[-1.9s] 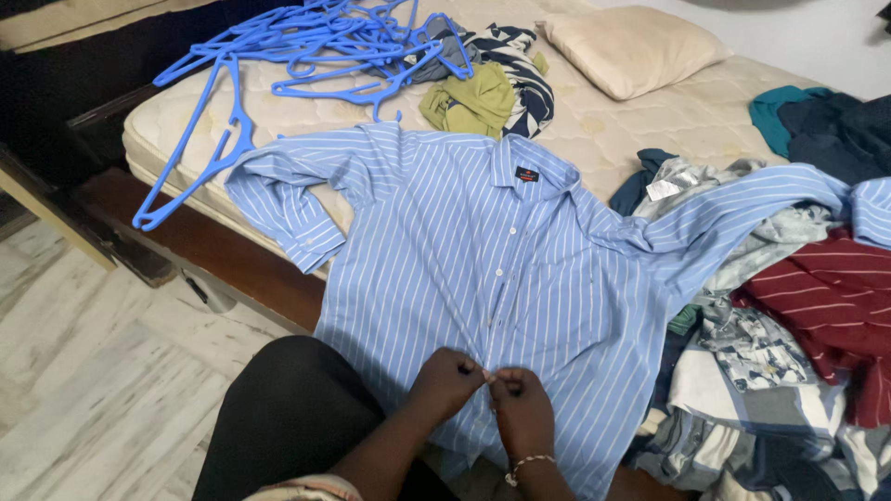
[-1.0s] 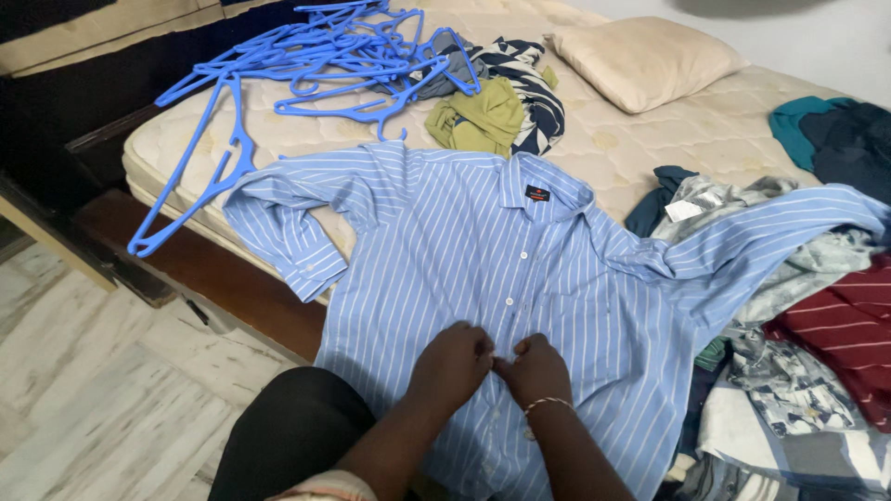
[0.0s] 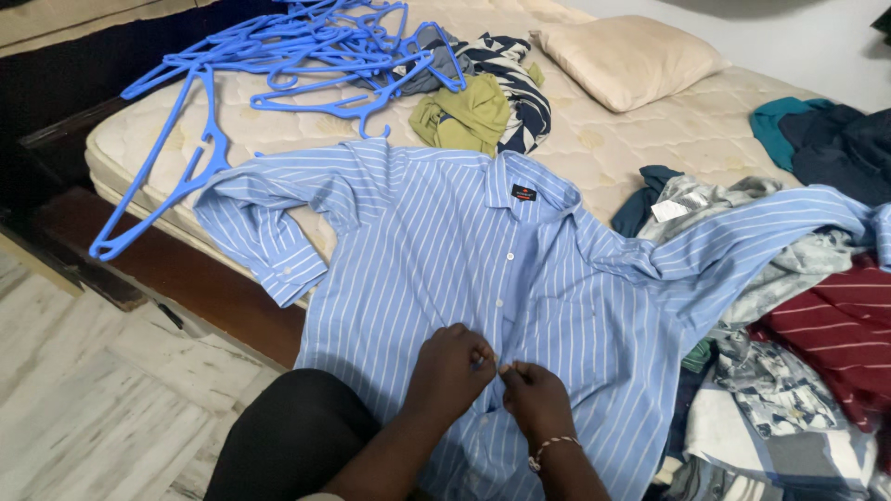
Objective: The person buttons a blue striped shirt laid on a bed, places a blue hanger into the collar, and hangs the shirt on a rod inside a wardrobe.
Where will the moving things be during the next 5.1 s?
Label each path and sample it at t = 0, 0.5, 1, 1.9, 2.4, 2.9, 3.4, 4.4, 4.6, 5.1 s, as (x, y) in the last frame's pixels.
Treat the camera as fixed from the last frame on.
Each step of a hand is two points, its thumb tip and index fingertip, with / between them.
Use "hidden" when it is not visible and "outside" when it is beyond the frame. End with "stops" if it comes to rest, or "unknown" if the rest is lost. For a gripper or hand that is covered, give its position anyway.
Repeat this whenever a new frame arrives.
blue striped shirt: (498, 302) (503, 309) (503, 308) (508, 312) (507, 312) (500, 312) (498, 311) (478, 319) stops
left hand: (492, 363)/(484, 358) (494, 366)/(488, 364) (497, 363)/(489, 362) (498, 360)/(486, 363) (498, 358)/(490, 361) (364, 294)/(339, 279) (337, 295)/(315, 299) (476, 321)/(475, 307) (468, 323)/(468, 314) (465, 321)/(467, 317)
right hand: (501, 365)/(503, 371) (507, 364)/(502, 363) (517, 365)/(507, 365) (505, 367)/(502, 369) (510, 370)/(500, 372) (588, 375)/(583, 371) (659, 397)/(667, 416) (492, 320)/(502, 322) (470, 325)/(499, 327) (471, 331)/(501, 349)

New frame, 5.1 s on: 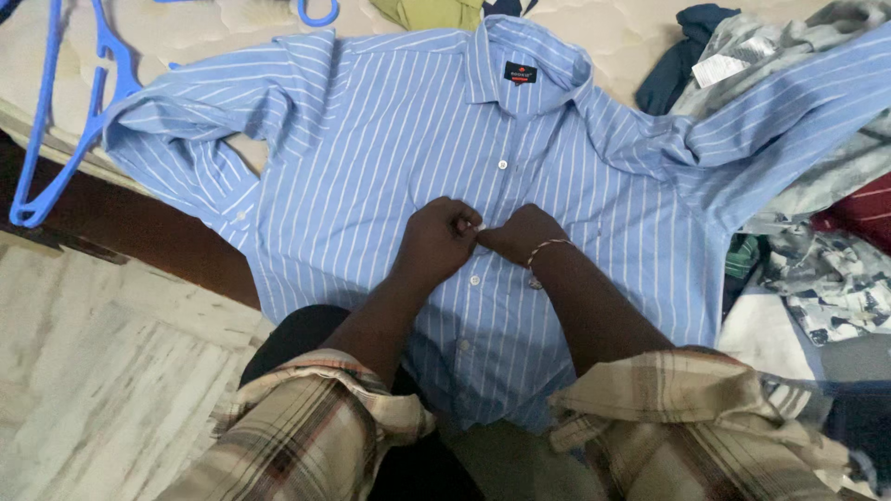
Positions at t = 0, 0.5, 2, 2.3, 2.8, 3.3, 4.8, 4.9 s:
blue striped shirt: (480, 225) (480, 226) (499, 227) stops
left hand: (469, 229)/(471, 224) (468, 229)/(473, 215) (502, 234)/(480, 233) (498, 234)/(484, 231) (495, 232)/(487, 235) (505, 238)/(489, 241) (480, 227)/(484, 212) (483, 230)/(486, 214)
right hand: (479, 238)/(516, 252) (487, 238)/(513, 243) (502, 235)/(505, 247) (504, 233)/(505, 238) (507, 244)/(505, 245) stops

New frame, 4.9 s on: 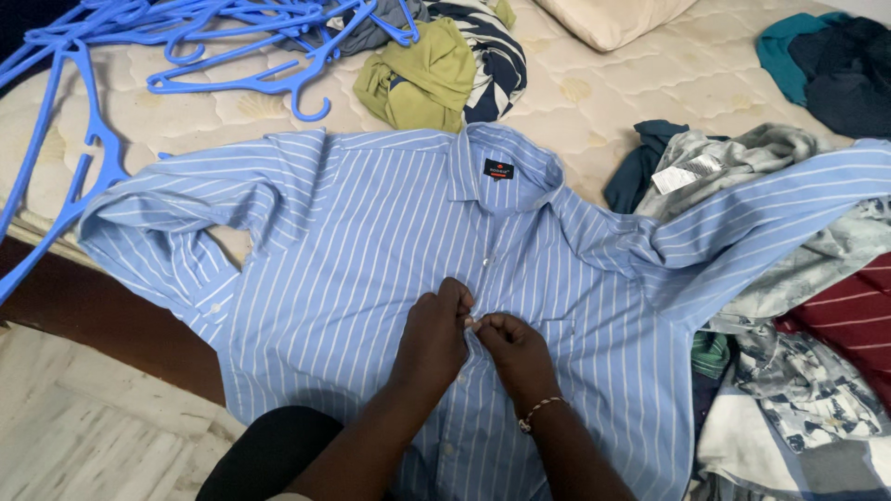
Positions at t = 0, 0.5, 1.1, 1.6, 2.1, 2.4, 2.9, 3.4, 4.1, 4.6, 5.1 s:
blue striped shirt: (473, 317) (483, 314) (483, 307) (472, 316) (464, 296) (453, 312) (434, 303) (424, 301) (441, 310) (451, 297) (434, 263)
blue plastic hanger: (74, 167) (74, 167) (74, 167) (74, 167) (74, 167) (74, 167) (64, 158) outside (277, 113) (310, 185) (322, 188)
left hand: (457, 317)/(461, 302) (466, 321)/(468, 310) (485, 286)/(475, 268) (450, 274)/(438, 236) (420, 267)/(425, 241) (303, 214)/(292, 185) (155, 192)/(137, 183) (80, 171)/(66, 170) (252, 174)/(260, 163) (282, 250)/(293, 229) (292, 243)/(299, 227)
right hand: (478, 327)/(475, 333) (486, 330)/(478, 332) (480, 350)/(481, 345) (477, 346)/(482, 344) (455, 263)/(442, 235) (449, 264)/(434, 241) (445, 263)/(441, 241) (448, 268)/(443, 238) (445, 256)/(447, 238) (447, 274)/(442, 246) (439, 281)/(439, 274)

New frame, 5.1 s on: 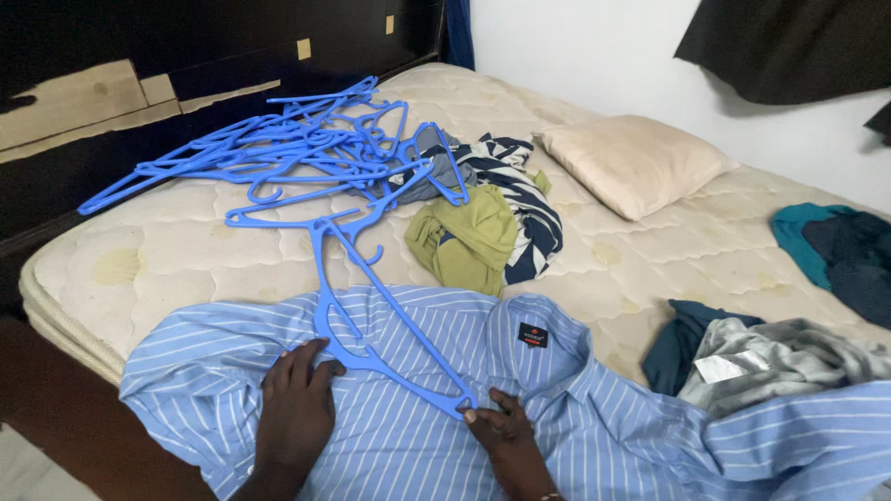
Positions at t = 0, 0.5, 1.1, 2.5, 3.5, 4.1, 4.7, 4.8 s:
blue striped shirt: (480, 466) (480, 466) (480, 466) (480, 466) (480, 466) (480, 466) outside outside
blue plastic hanger: (365, 334) (366, 329) (376, 330) (611, 336) (440, 293) (421, 316) stops
left hand: (326, 387)/(335, 370) (332, 386)/(337, 368) (331, 386)/(338, 366) (502, 387)/(503, 375) (332, 305)/(341, 303) (310, 295)/(306, 291) (304, 292)/(303, 287) (303, 291)/(303, 286)
right hand: (466, 431)/(465, 420) (461, 424)/(469, 401) (461, 423)/(466, 406) (477, 434)/(480, 400) (471, 427)/(471, 416) (559, 400)/(551, 395) (586, 390)/(601, 427) (589, 393)/(606, 405)

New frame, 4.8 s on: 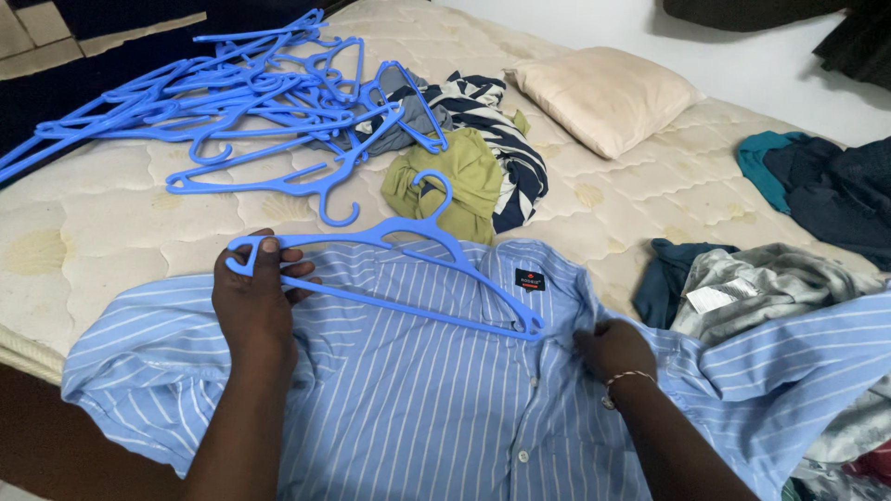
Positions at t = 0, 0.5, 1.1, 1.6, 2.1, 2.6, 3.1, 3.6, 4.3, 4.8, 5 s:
blue striped shirt: (522, 452) (531, 448) (536, 452) (537, 452) (525, 455) (506, 463) (514, 447) (499, 401) (504, 403) (507, 406) (507, 417)
blue plastic hanger: (406, 256) (465, 274) (525, 291) (530, 287) (531, 293) (540, 298) (553, 294) (526, 255) stops
left hand: (271, 242)/(269, 238) (349, 256)/(355, 258) (473, 303)/(482, 299) (520, 356)/(507, 319) (483, 309)/(471, 315) (414, 274)/(417, 283) (524, 345)/(512, 346) (486, 299)/(480, 296) (496, 325)/(478, 270) (499, 326)/(474, 331) (507, 335)/(485, 343)
right hand: (576, 332)/(592, 342) (611, 289)/(616, 295) (561, 326)/(570, 282) (534, 336)/(534, 329) (533, 347)/(527, 332) (528, 355)/(521, 342) (533, 359)/(530, 360) (499, 317)/(498, 317) (551, 317)/(577, 320) (522, 338)/(523, 323) (514, 345)/(521, 350)

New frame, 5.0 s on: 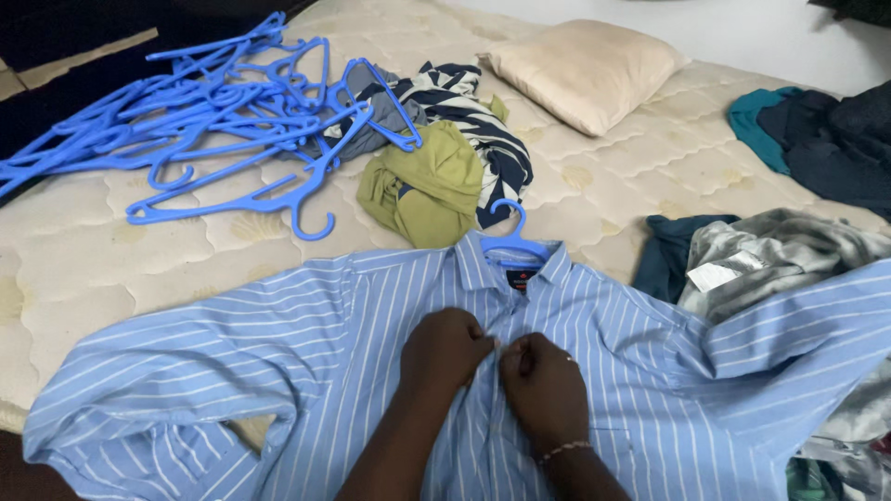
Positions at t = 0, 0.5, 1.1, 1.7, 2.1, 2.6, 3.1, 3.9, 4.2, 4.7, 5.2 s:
blue striped shirt: (490, 452) (498, 465) outside outside outside outside outside outside outside stops
left hand: (499, 340)/(477, 351) (500, 344)/(487, 347) (491, 360)/(477, 355) (500, 370)/(481, 358) (508, 361)/(484, 353) (502, 349)/(486, 351) (507, 347)/(489, 357) (505, 349)/(496, 359) (508, 357)/(500, 358) (510, 357)/(502, 358) (526, 362)/(502, 370)
right hand: (508, 349)/(517, 354) (512, 357)/(523, 358) (507, 364)/(501, 365) (507, 362)/(499, 364) (514, 359)/(506, 359) (517, 365)/(511, 362) (516, 367)/(511, 363) (513, 366)/(504, 364) (512, 364)/(516, 370) (516, 368)/(519, 357) (514, 373)/(523, 379)

